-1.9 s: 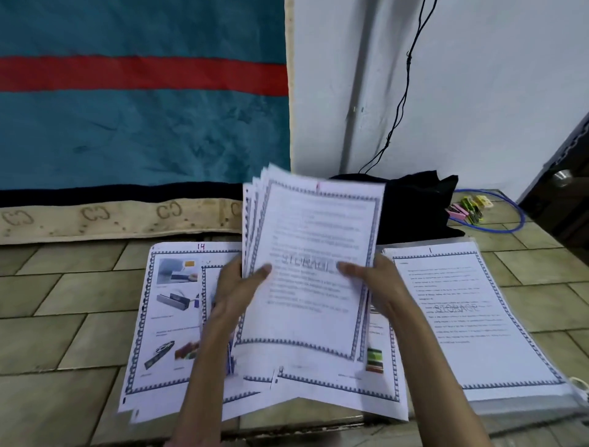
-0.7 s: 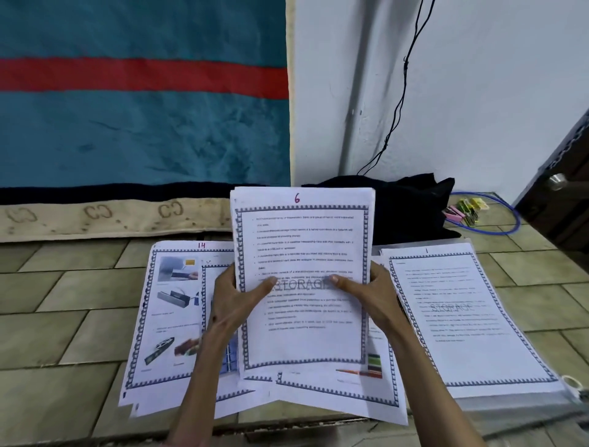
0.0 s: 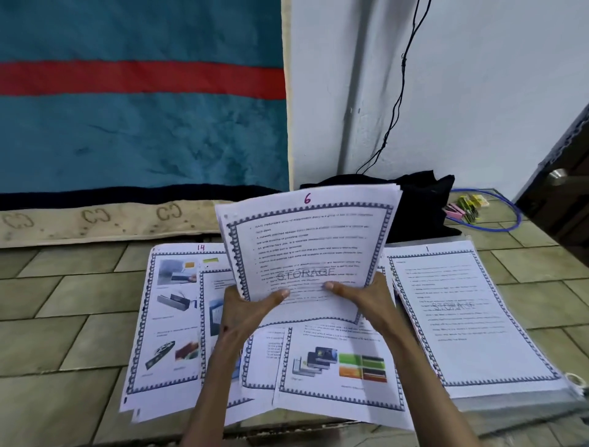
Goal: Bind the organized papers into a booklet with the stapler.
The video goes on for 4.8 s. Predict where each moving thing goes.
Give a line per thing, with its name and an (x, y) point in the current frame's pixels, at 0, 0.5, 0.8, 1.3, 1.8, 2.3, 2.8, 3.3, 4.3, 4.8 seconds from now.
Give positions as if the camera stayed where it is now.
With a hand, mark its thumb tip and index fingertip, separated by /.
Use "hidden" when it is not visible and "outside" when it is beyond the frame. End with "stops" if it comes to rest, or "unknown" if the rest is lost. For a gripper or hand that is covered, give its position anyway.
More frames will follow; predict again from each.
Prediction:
paper packet numbered 6: (308, 263) (313, 272) (306, 309) (306, 310) (311, 316) (274, 311) (281, 316) (284, 320) (287, 309) (295, 307)
small silver and lilac stapler: hidden hidden hidden hidden hidden hidden (365, 265) (378, 255) (348, 203) (370, 199)
left hand: (286, 290)/(263, 278) (254, 250)/(236, 236) (311, 206)/(301, 191) (312, 217)/(305, 227) (319, 225)/(317, 236) (289, 216)/(281, 231) (304, 228)/(301, 242) (310, 235)/(309, 243) (322, 221)/(325, 226) (282, 239)/(236, 191)
right hand: (325, 289)/(332, 271) (339, 278)/(342, 278) (331, 315)/(332, 306) (335, 279)/(336, 263) (331, 231)/(336, 210) (349, 316)/(368, 293) (358, 269)/(366, 281) (381, 250)/(373, 270) (378, 191)/(357, 197) (394, 196)/(371, 199)

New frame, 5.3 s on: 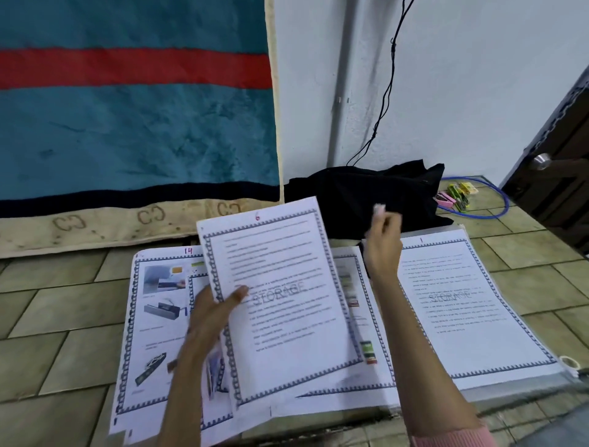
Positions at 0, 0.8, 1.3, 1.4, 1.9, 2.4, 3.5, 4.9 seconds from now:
paper packet numbered 6: (279, 302) (443, 274) (449, 302) (458, 300) stops
small silver and lilac stapler: (378, 214) (357, 293) stops
printed paper numbered 11: hidden (251, 321) (251, 321) (251, 321) (251, 321) (260, 325) (321, 325) (328, 327)
sheet numbered 12 with blue table: hidden hidden hidden hidden hidden hidden (159, 423) (114, 250)
left hand: (247, 291)/(242, 275) (399, 254)/(375, 247) (425, 297)/(412, 274) (411, 281)/(403, 258) (272, 308)/(251, 288) (250, 300)/(231, 288) (152, 323)/(143, 326) (15, 206)/(51, 213)
right hand: (381, 205)/(373, 221) (487, 243)/(488, 228) (480, 288)/(475, 278) (464, 267)/(464, 258) (324, 302)/(328, 293) (294, 327)/(299, 294) (348, 297)/(358, 285) (276, 307)/(281, 305)

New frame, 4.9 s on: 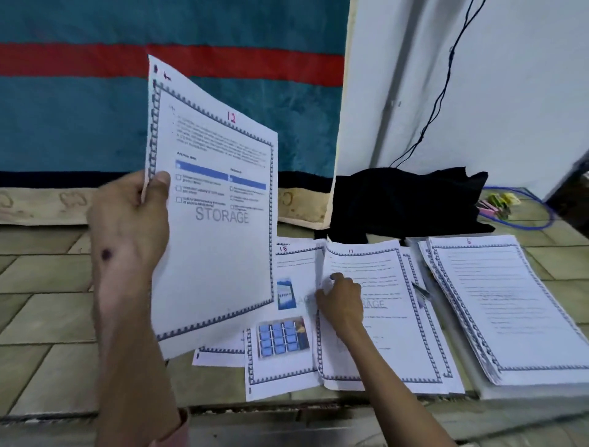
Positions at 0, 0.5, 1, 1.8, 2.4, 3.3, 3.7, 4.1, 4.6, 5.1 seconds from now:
small silver and lilac stapler: (421, 293) (421, 293) (421, 293) (445, 268) (443, 276) (440, 287) stops
printed paper numbered 11: (373, 312) (378, 291) (304, 319) (344, 293) (392, 305) (345, 292) (345, 300) (347, 299) (365, 292) (382, 263)
sheet numbered 12 with blue table: (216, 212) (291, 309) (249, 347) (274, 333) hidden hidden hidden hidden hidden hidden
illustrated sheet numbered 13: (440, 341) (440, 341) (440, 341) (440, 341) (344, 256) hidden hidden hidden hidden hidden
illustrated sheet numbered 14: (221, 355) (221, 355) (221, 355) (221, 355) (221, 355) (221, 355) (230, 287) (193, 266) (259, 272) (296, 306)
left hand: (157, 166)/(175, 176) (248, 282)/(249, 285) (276, 284)/(270, 286) (311, 262)/(312, 254) (354, 278)/(351, 274) (289, 257)/(281, 251) (214, 276)/(208, 275) (143, 245)/(141, 235) (206, 260)/(202, 253) (250, 291)/(251, 292)
right hand: (322, 289)/(326, 289) (375, 251)/(374, 261) (300, 287)/(291, 285) (444, 279)/(451, 279) (438, 284)/(433, 285) (364, 279)/(367, 278) (369, 288)/(372, 282) (368, 285)/(373, 284) (384, 286)/(387, 282) (397, 264)/(399, 260)

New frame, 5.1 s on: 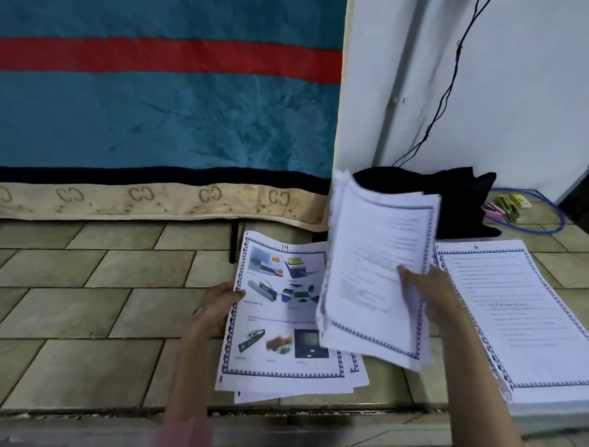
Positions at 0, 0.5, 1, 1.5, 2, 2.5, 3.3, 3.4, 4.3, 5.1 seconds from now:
printed paper numbered 11: (379, 267) (358, 284) (365, 307) (318, 311) (339, 248) (332, 245) (329, 243) (331, 242) (354, 245) (378, 318)
illustrated sheet numbered 14: (283, 312) (288, 299) hidden hidden hidden hidden hidden hidden hidden hidden
illustrated sheet numbered 15: (299, 392) (299, 392) (271, 323) (307, 427) hidden hidden hidden hidden hidden hidden
left hand: (244, 292)/(245, 292) (309, 283)/(312, 261) (259, 302)/(237, 284) (293, 301)/(287, 280) (308, 268)/(294, 248) (306, 281)/(295, 274) (305, 293)/(296, 289) (306, 294)/(297, 293) (319, 301)/(316, 289) (406, 229)/(397, 242)
right hand: (395, 269)/(398, 264) (372, 287)/(371, 276) (389, 307)/(389, 293) (341, 301)/(355, 275) (366, 276)/(373, 253) (344, 291)/(354, 271) (346, 297)/(357, 281) (361, 271)/(369, 253) (393, 205)/(398, 200) (417, 246)/(431, 232)

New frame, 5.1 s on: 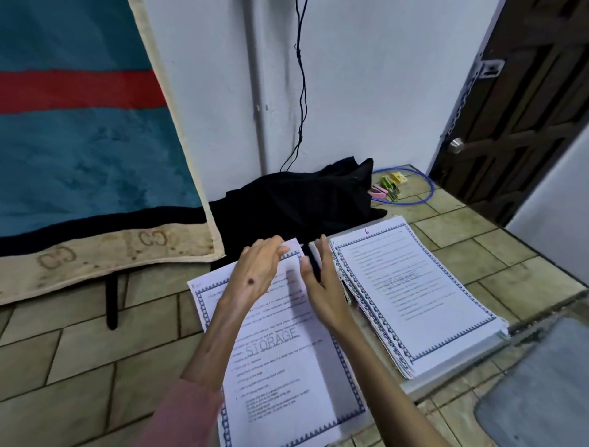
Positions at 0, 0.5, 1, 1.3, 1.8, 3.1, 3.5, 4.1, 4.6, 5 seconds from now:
small silver and lilac stapler: hidden hidden (311, 253) (310, 254) (327, 234) (319, 233) (311, 258) (300, 293) stops
printed paper numbered 11: (274, 346) (277, 345) (275, 343) (278, 345) (279, 349) (273, 350) (242, 345) (391, 267) (393, 296) (383, 300)
left hand: (283, 242)/(279, 257) (279, 250)/(269, 264) (281, 248)/(278, 256) (267, 259)/(269, 266) (277, 259)/(279, 261) (222, 324)/(225, 314) (190, 322)/(193, 315) (346, 248)/(338, 239) (351, 274)/(328, 264) (338, 267)/(322, 257)
right hand: (293, 259)/(310, 236) (341, 285)/(343, 287) (291, 263)/(297, 265) (292, 257)/(298, 270) (338, 217)/(319, 230) (333, 215)/(313, 227) (296, 283)/(304, 277) (426, 241)/(422, 232) (420, 283)/(428, 268) (405, 258)/(414, 248)

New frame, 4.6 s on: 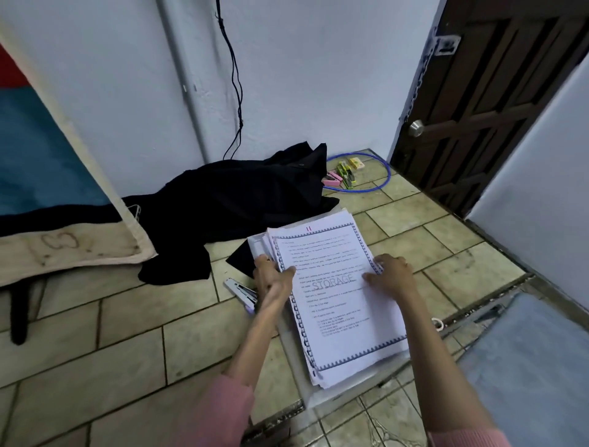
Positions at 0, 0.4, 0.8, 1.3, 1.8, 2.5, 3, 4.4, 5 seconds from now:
paper packet numbered 6: (340, 280) (340, 280) (340, 280) (340, 280) (340, 280) (340, 280) (320, 292) (321, 289) (158, 345)
printed paper numbered 11: (336, 290) (326, 295) (327, 294) (325, 294) (212, 317) (152, 373) (146, 369) stops
left hand: (291, 270)/(269, 260) (277, 263)/(263, 253) (277, 275)/(263, 258) (282, 274)/(262, 258) (165, 283)/(162, 279) (144, 298)/(143, 279) (279, 284)/(286, 276) (285, 275)/(276, 262) (99, 322)/(90, 322)
right hand: (364, 275)/(375, 259) (351, 250)/(362, 238) (348, 237)/(352, 227) (346, 225)/(347, 216) (249, 264)/(253, 234) (236, 277)/(230, 259) (352, 259)/(360, 251) (347, 249)/(352, 235) (203, 310)/(198, 288)

